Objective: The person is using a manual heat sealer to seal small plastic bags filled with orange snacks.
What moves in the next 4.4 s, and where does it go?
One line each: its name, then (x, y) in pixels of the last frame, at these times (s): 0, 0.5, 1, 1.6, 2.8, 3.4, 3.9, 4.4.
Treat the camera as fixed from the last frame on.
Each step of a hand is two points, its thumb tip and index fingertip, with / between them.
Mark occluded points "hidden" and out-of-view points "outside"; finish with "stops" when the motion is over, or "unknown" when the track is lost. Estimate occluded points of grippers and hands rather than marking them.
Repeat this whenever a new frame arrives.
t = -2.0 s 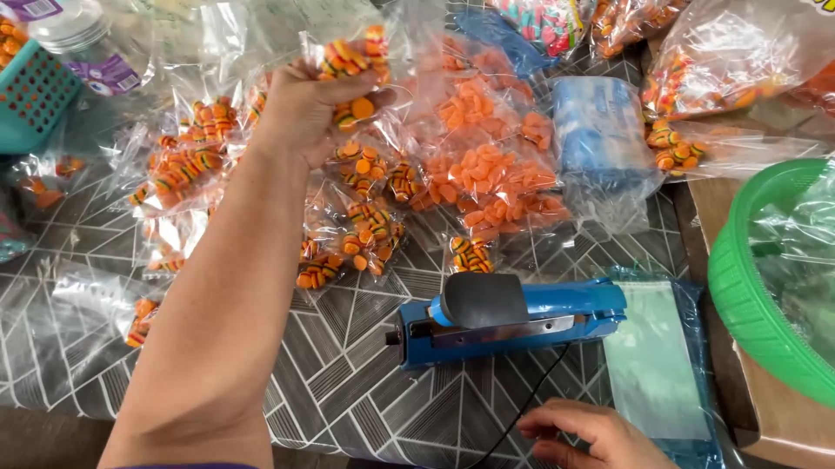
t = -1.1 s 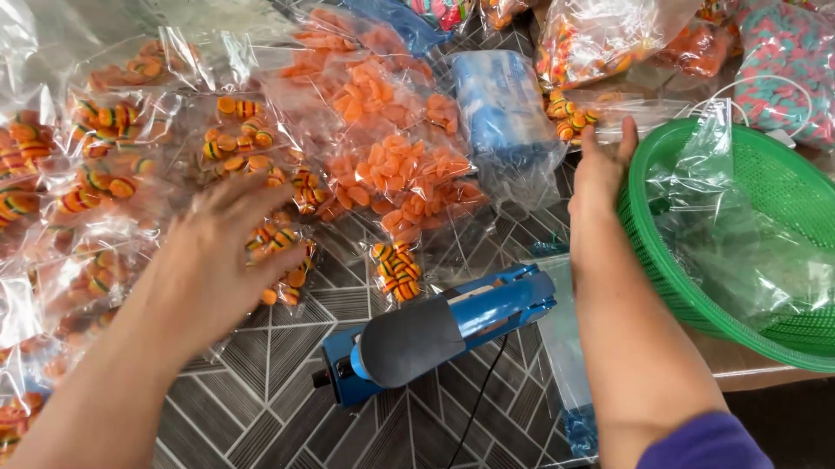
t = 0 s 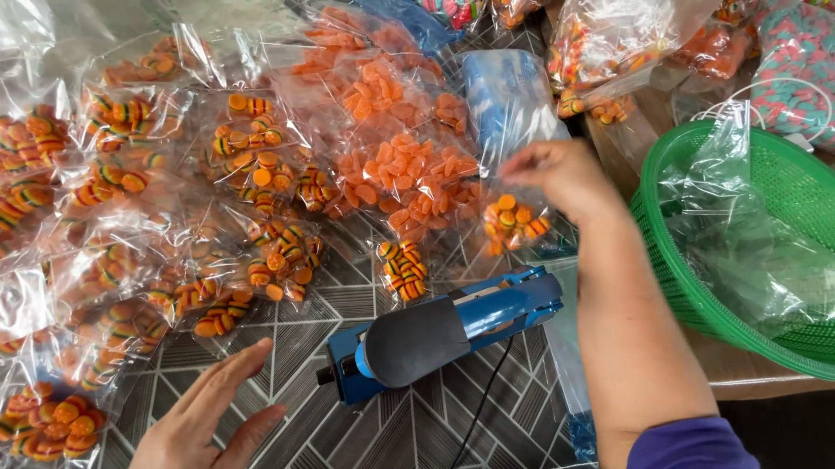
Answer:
small clear bag of burger gummies: (609, 108) (595, 111) (582, 102) (513, 228) outside (464, 468) outside (451, 468)
small clear bag of burger gummies: (571, 104) (571, 104) (573, 107) (485, 225) (477, 250) stops
left hand: (281, 413)/(270, 337) (282, 415)/(278, 349) (281, 419)/(273, 352) (335, 438)/(329, 368) outside/(544, 458) (434, 437)/(471, 413) (465, 457)/(482, 427) (419, 416)/(467, 402)
right hand: (519, 166)/(511, 155) (561, 115)/(621, 94) (625, 69)/(626, 76) (525, 172)/(525, 162) (579, 419)/(581, 394) (498, 389)/(479, 399) (467, 375)/(456, 375) (458, 415)/(458, 411)

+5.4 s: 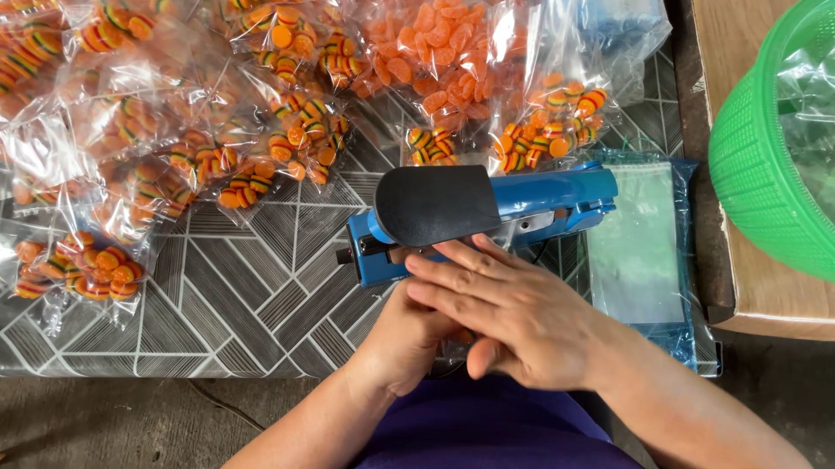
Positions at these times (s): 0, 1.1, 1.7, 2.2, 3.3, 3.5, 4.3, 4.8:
small clear bag of burger gummies: (457, 341) (482, 302) stops
blue heat sealer with black handle: (479, 219) (479, 219) (463, 228) (461, 231) (465, 234) stops
left hand: (478, 309)/(486, 282) (476, 301)/(492, 264) stops
right hand: (455, 352)/(414, 283) (540, 163)/(491, 100) (446, 160)/(419, 103) (436, 161)/(416, 105) (419, 165)/(416, 121) (417, 165)/(416, 125) (420, 163)/(421, 133) (423, 157)/(425, 137)

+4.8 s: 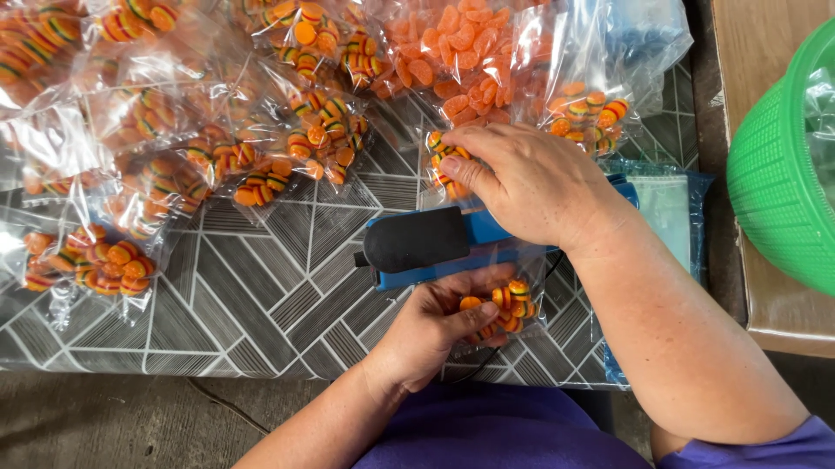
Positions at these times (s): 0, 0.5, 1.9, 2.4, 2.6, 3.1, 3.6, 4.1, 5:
small clear bag of burger gummies: (498, 309) (499, 309) (475, 315) (498, 313) (498, 314) (502, 318) (480, 322) (504, 323) (506, 326)
left hand: (496, 308)/(511, 271) (498, 309)/(512, 271) (495, 315)/(495, 306) (497, 316)/(513, 275) (497, 315)/(513, 274) (499, 320)/(516, 275) (501, 334)/(506, 293) (503, 334)/(515, 280) (505, 334)/(510, 276)
right hand: (447, 162)/(447, 141) (480, 136)/(469, 116) (500, 309)/(452, 252) (553, 278)/(535, 242) (576, 273)/(556, 229) (565, 272)/(551, 231) (514, 292)/(487, 273) (562, 278)/(542, 256) (581, 273)/(557, 234)

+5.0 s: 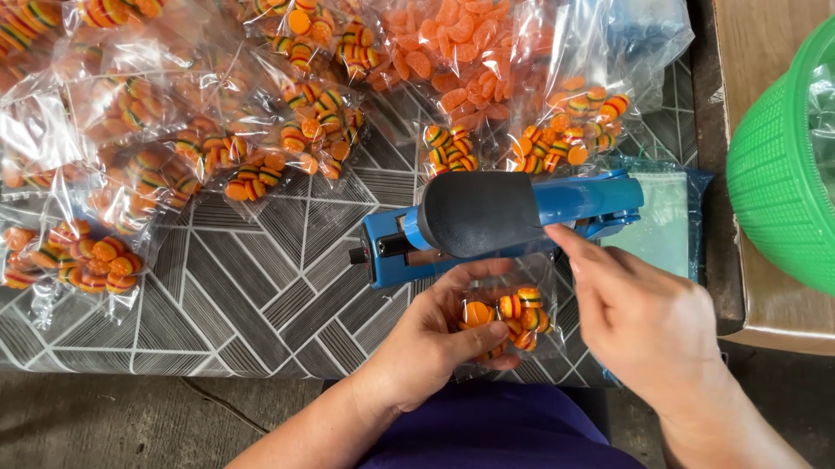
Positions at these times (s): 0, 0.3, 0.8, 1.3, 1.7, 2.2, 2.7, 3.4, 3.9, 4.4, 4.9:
small clear bag of burger gummies: (506, 320) (515, 320) (510, 324) (513, 327) (513, 328) (508, 328) (505, 325) (506, 330) (491, 340) (472, 349) (214, 61)
left hand: (505, 328)/(510, 269) (502, 319)/(504, 267) (465, 324)/(454, 260) (473, 305)/(468, 253) (487, 296)/(482, 245) (481, 291)/(479, 289) (494, 266)/(495, 234) (494, 284)/(476, 230) (479, 323)/(483, 297) (430, 355)/(431, 344) outside
right hand: (583, 267)/(559, 227) (557, 294)/(526, 272) (536, 306)/(512, 271) (543, 308)/(514, 276) (542, 310)/(515, 280) (540, 309)/(506, 275) (540, 309)/(503, 274) (544, 320)/(506, 282) (508, 355)/(484, 314) (526, 346)/(523, 336) (641, 292)/(622, 283)

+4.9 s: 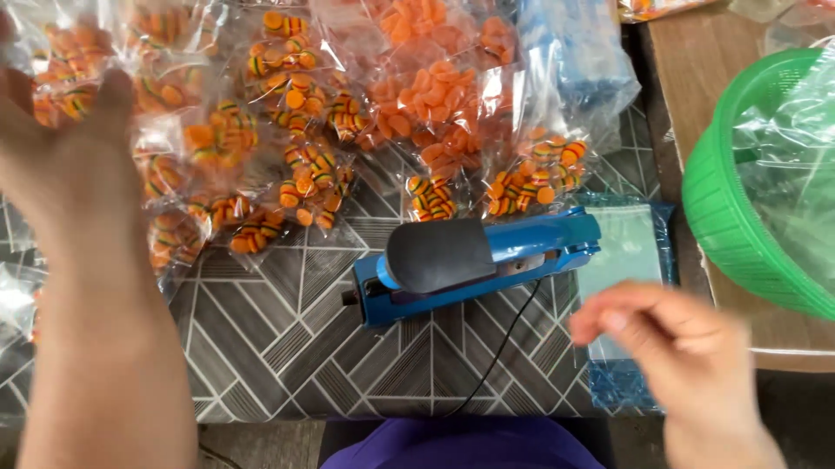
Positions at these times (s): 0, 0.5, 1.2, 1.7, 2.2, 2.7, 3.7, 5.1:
small clear bag of burger gummies: (222, 134) (272, 144) stops
small clear bag of burger gummies: (518, 189) (517, 188) (532, 394) (478, 394) (473, 335) (460, 326) (476, 328) (482, 327)
left hand: (125, 78)/(1, 58) (341, 293)/(343, 272) outside/(526, 335) (456, 369)/(497, 358) (471, 344)/(490, 310) (475, 328)/(482, 317) (473, 321)/(483, 293) (475, 321)/(485, 294)
right hand: (601, 311)/(584, 304) (537, 113)/(556, 141) (593, 338)/(626, 329) (485, 320)/(500, 321) (481, 394)/(455, 355) (457, 345)/(421, 279) (496, 351)/(490, 280) (525, 351)/(519, 284)

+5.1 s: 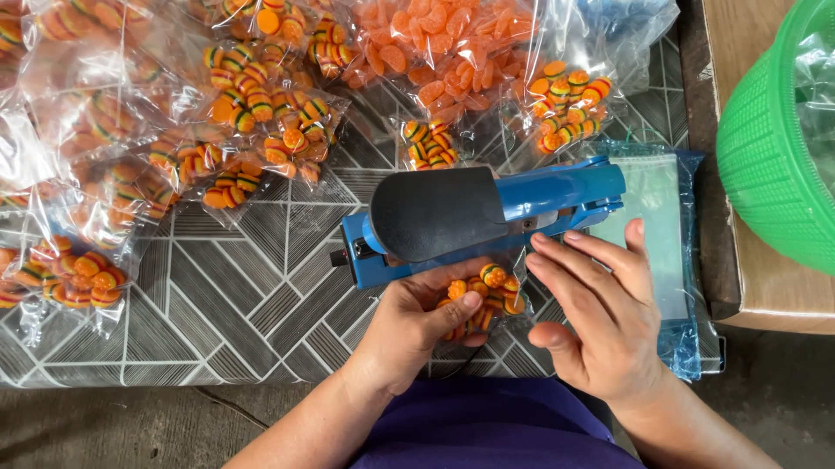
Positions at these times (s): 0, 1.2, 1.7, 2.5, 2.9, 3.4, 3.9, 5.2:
blue heat sealer with black handle: (479, 220) (479, 220) (475, 223) (468, 227) (468, 231) (471, 237) stops
left hand: (477, 297)/(489, 265) (477, 300)/(488, 262) (476, 300)/(487, 264) (478, 300)/(492, 264) (478, 302)/(490, 264) (484, 315)/(493, 265) stops
right hand: (536, 340)/(529, 259) (640, 438)/(559, 341) (474, 127)/(435, 74) (421, 152)/(413, 104) (401, 158)/(407, 114) (399, 162)/(406, 128) (404, 161)/(406, 127) (410, 157)/(410, 130)

